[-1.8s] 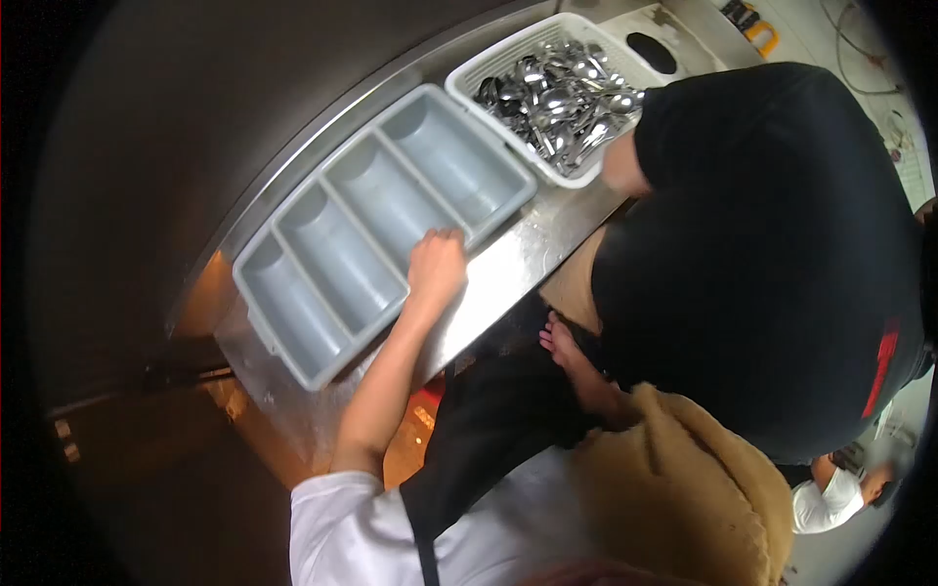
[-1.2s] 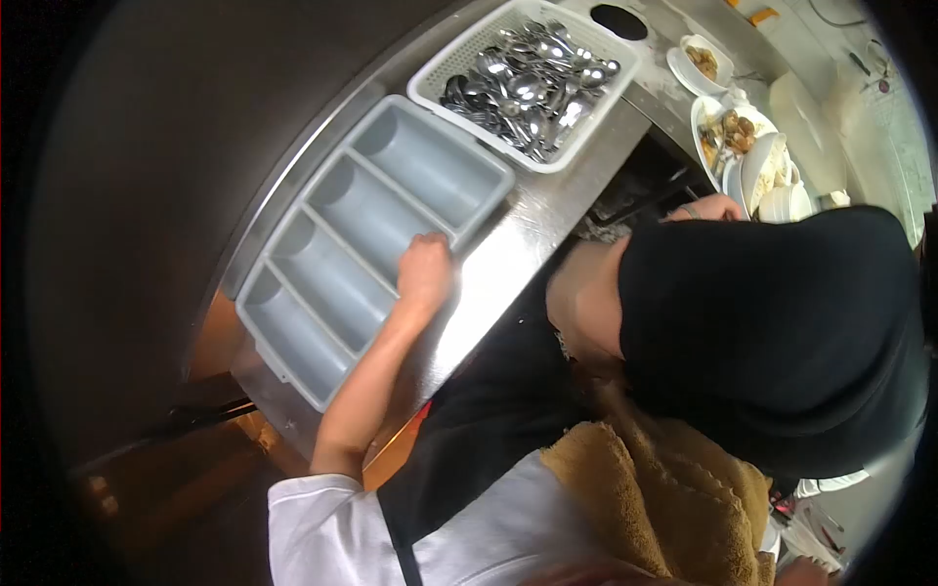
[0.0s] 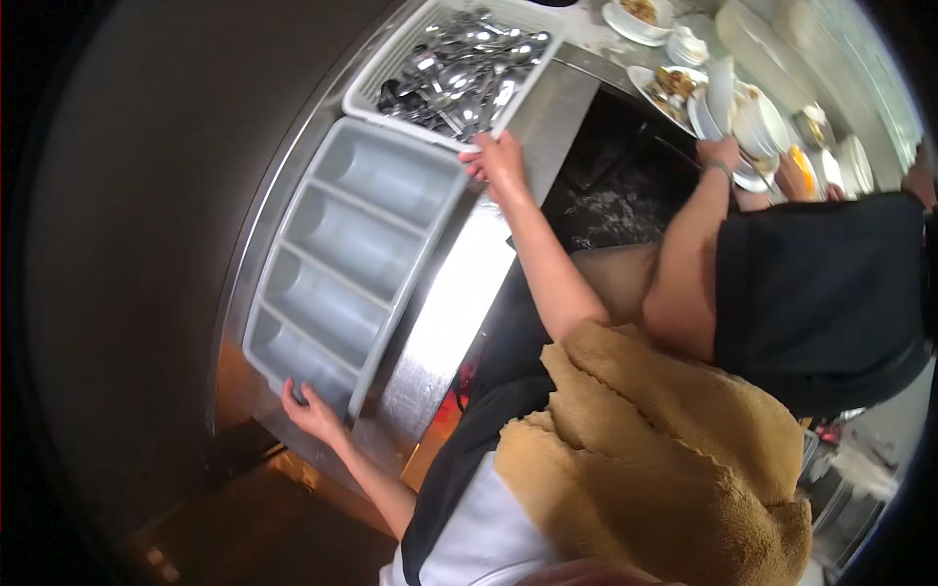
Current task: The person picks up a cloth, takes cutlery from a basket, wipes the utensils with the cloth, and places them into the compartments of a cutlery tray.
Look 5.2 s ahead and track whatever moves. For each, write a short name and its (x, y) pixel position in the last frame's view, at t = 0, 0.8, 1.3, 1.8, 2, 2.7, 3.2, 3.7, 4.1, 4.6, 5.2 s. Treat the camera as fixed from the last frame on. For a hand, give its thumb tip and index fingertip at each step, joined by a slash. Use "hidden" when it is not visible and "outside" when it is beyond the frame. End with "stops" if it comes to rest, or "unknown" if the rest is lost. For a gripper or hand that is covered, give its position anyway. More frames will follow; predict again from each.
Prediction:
gray four-compartment cutlery tray: (352, 261) (331, 251) stops
tan cloth: (660, 461) (660, 461) (423, 425) (479, 396) (528, 436) (522, 461) (405, 422) (412, 248) (416, 238) (402, 260) (413, 247)
left hand: (303, 386)/(288, 380) (331, 413)/(315, 392) (281, 514)/(299, 487) (358, 522)/(322, 499) (487, 511)/(473, 488) outside/(403, 576) (355, 396)/(355, 383) (276, 392)/(249, 381) (345, 347)/(324, 339) (343, 357)/(325, 347) (333, 372)/(311, 371)
right hand: (477, 136)/(478, 138) (496, 244)/(496, 241) (494, 371)/(479, 352) (501, 443)/(464, 424) (556, 487)/(516, 476) (606, 473)/(602, 414) (294, 352)/(295, 340) (428, 68)/(427, 63) (413, 70)/(418, 62) (416, 89)/(424, 90) outside

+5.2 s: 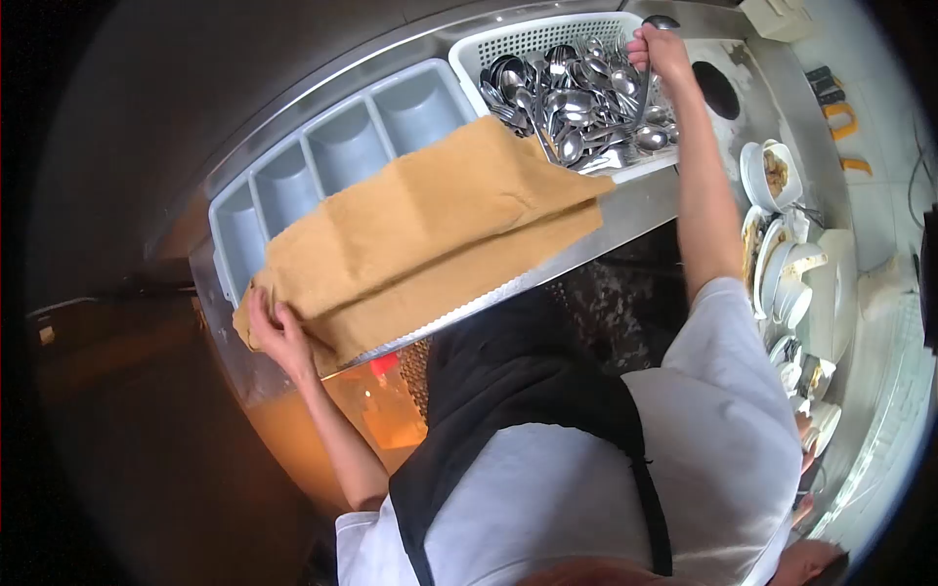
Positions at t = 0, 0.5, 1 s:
tan cloth: (418, 242) (421, 239) (361, 285)
left hand: (278, 305)/(260, 290) (319, 360)/(316, 357) (293, 306)/(314, 245)
right hand: (639, 24)/(631, 36) (556, 143)/(556, 139) (308, 253)/(296, 242)

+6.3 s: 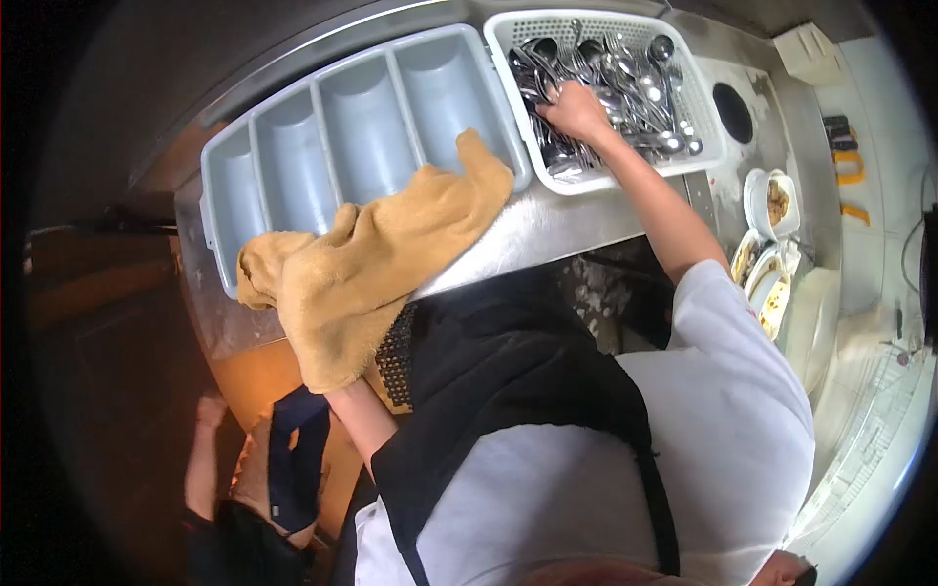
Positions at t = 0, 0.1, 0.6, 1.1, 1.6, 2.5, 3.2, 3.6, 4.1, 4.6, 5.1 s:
tan cloth: hidden (356, 268) (365, 257) (342, 269) (349, 238) (372, 297) (332, 318) (276, 383) (371, 308) (381, 284) (353, 273)
bunch of steel spoons and forks: hidden hidden (551, 92) (584, 36) (579, 61) (413, 346) (300, 279) (251, 347) (334, 228) (414, 165) (399, 194)
right hand: (542, 112)/(558, 103) (541, 118)/(547, 107) (543, 138)/(549, 123) (550, 73)/(548, 75) (541, 94)/(542, 97) (388, 345)/(388, 330) (352, 361)/(345, 330) (354, 342)/(341, 331) (388, 307)/(370, 283) (457, 273)/(443, 262) (404, 296)/(389, 277)

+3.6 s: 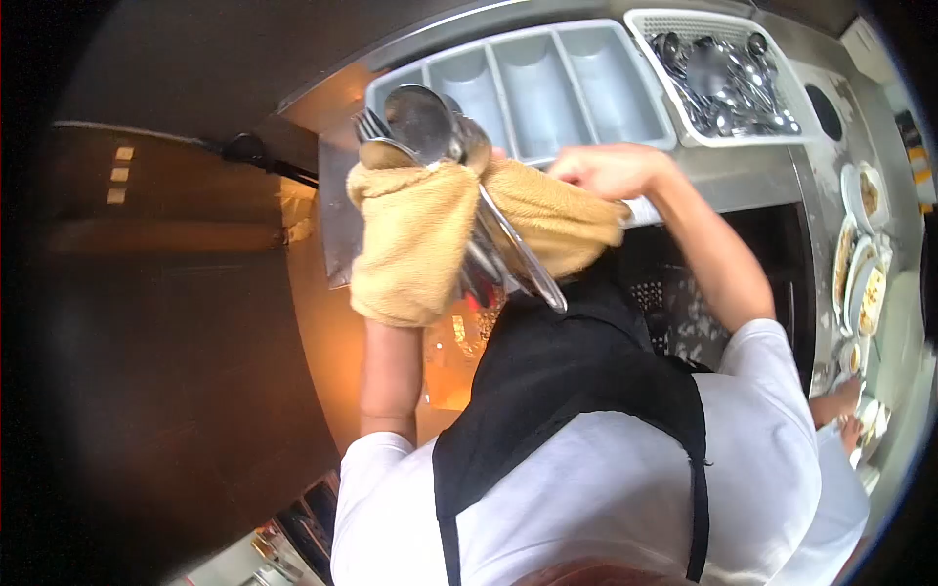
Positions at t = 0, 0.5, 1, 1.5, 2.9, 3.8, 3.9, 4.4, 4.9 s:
tan cloth: (454, 231) (551, 202) (562, 182) (535, 172) (635, 142) (541, 143) (544, 149) (551, 143) (595, 140)
bunch of steel spoons and forks: (454, 168) (526, 128) (591, 96) (588, 102) (684, 90) (571, 62) (565, 65) (592, 95) (619, 90)
round steel soup spoon: hidden hidden hidden hidden (590, 48) (441, 78) (454, 80) (494, 85) (494, 85)
steel fork: hidden hidden hidden hidden hidden hidden (528, 64) (565, 98) (536, 58)
left hand: (481, 168)/(468, 146) (533, 149)/(536, 145) (454, 163)/(441, 156) (498, 177)/(512, 143) (652, 133)/(650, 104) (538, 117)/(529, 105) (532, 115)/(526, 105) (547, 120)/(527, 101) (594, 87)/(595, 82)
right hand: (548, 204)/(529, 201) (565, 206)/(548, 187) (628, 183)/(616, 173) (589, 184)/(576, 168) (684, 142)/(670, 129) (567, 105)/(559, 94) (565, 108)/(557, 97) (601, 155)/(586, 141) (639, 143)/(627, 126)

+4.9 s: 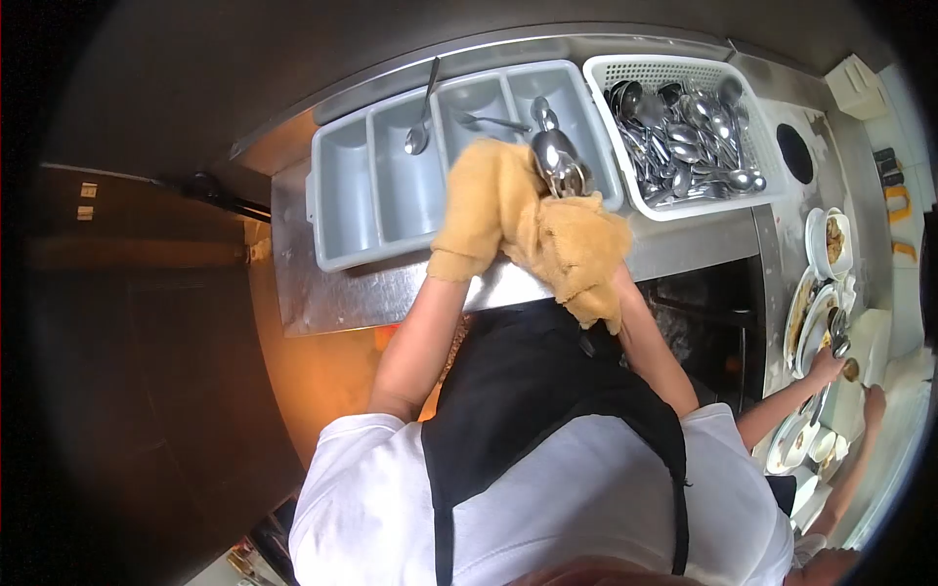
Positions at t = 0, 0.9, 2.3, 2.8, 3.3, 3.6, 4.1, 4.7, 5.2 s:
tan cloth: (528, 227) (545, 217) (555, 213) (553, 216) (516, 228) (474, 217) (438, 244) (434, 228) (544, 181)
bunch of steel spoons and forks: (561, 167) (613, 161) (610, 164) (585, 152) (534, 153) (512, 204) (472, 193) hidden hidden
round steel soup spoon: hidden hidden hidden hidden hidden hidden (408, 160) (434, 148) (434, 148)
steel spoon: hidden hidden hidden hidden hidden hidden hidden (458, 226) (564, 154)
left hand: (529, 173)/(533, 164) (541, 181)/(534, 166) (555, 190)/(546, 166) (567, 174)/(568, 156) (528, 189)/(518, 174) (484, 175)/(483, 165) (444, 203)/(435, 188) (458, 198)/(454, 174) (564, 143)/(560, 133)
right hand: (575, 228)/(567, 204) (592, 219)/(586, 193) (601, 219)/(594, 200) (565, 257)/(585, 213) (535, 246)/(550, 207) (521, 250)/(525, 234) (463, 229)/(455, 223) (495, 252)/(485, 244) (584, 180)/(574, 168)

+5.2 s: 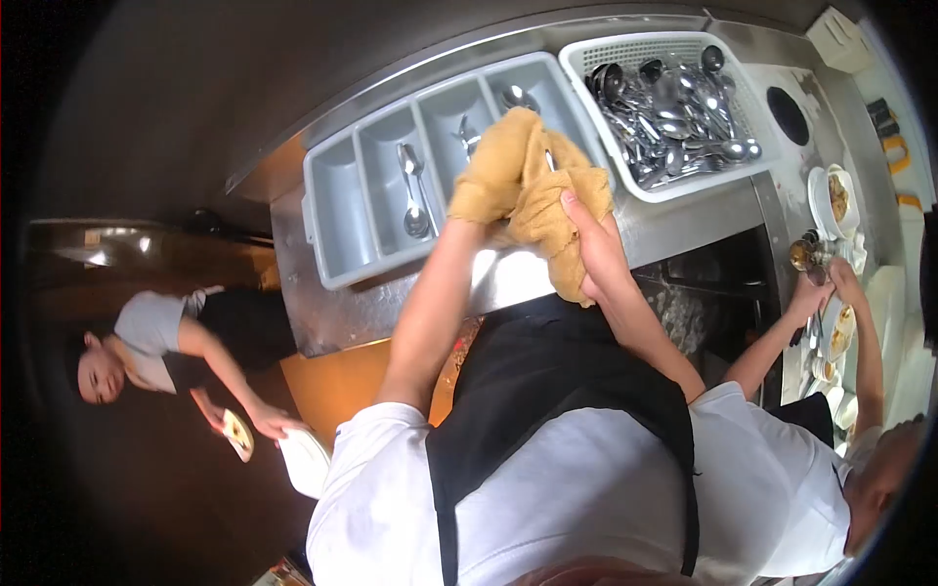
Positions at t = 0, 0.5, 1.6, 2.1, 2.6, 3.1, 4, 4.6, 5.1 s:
tan cloth: (531, 193) (491, 193) (497, 215) (466, 238) (461, 248) (456, 250) (474, 238) (480, 237) (481, 235)
steel spoon: (548, 158) (555, 138) stops
steel ladle: hidden hidden hidden hidden (632, 92) (632, 92) (652, 65) (745, 86) (765, 84)
left hand: (546, 149)/(541, 137) (494, 190)/(502, 171) (490, 208)/(474, 178) (442, 214)/(438, 201) (447, 219)/(449, 207) (456, 229)/(435, 215) (487, 196)/(465, 176) (490, 196)/(471, 177) (492, 195)/(474, 179)
right hand: (570, 191)/(560, 176) (559, 187)/(541, 177) (548, 175)/(538, 160) (553, 247)/(545, 220) (652, 103)/(658, 99) (678, 99)/(680, 89) (640, 96)/(651, 97) (751, 84)/(753, 73) (717, 135)/(724, 113)

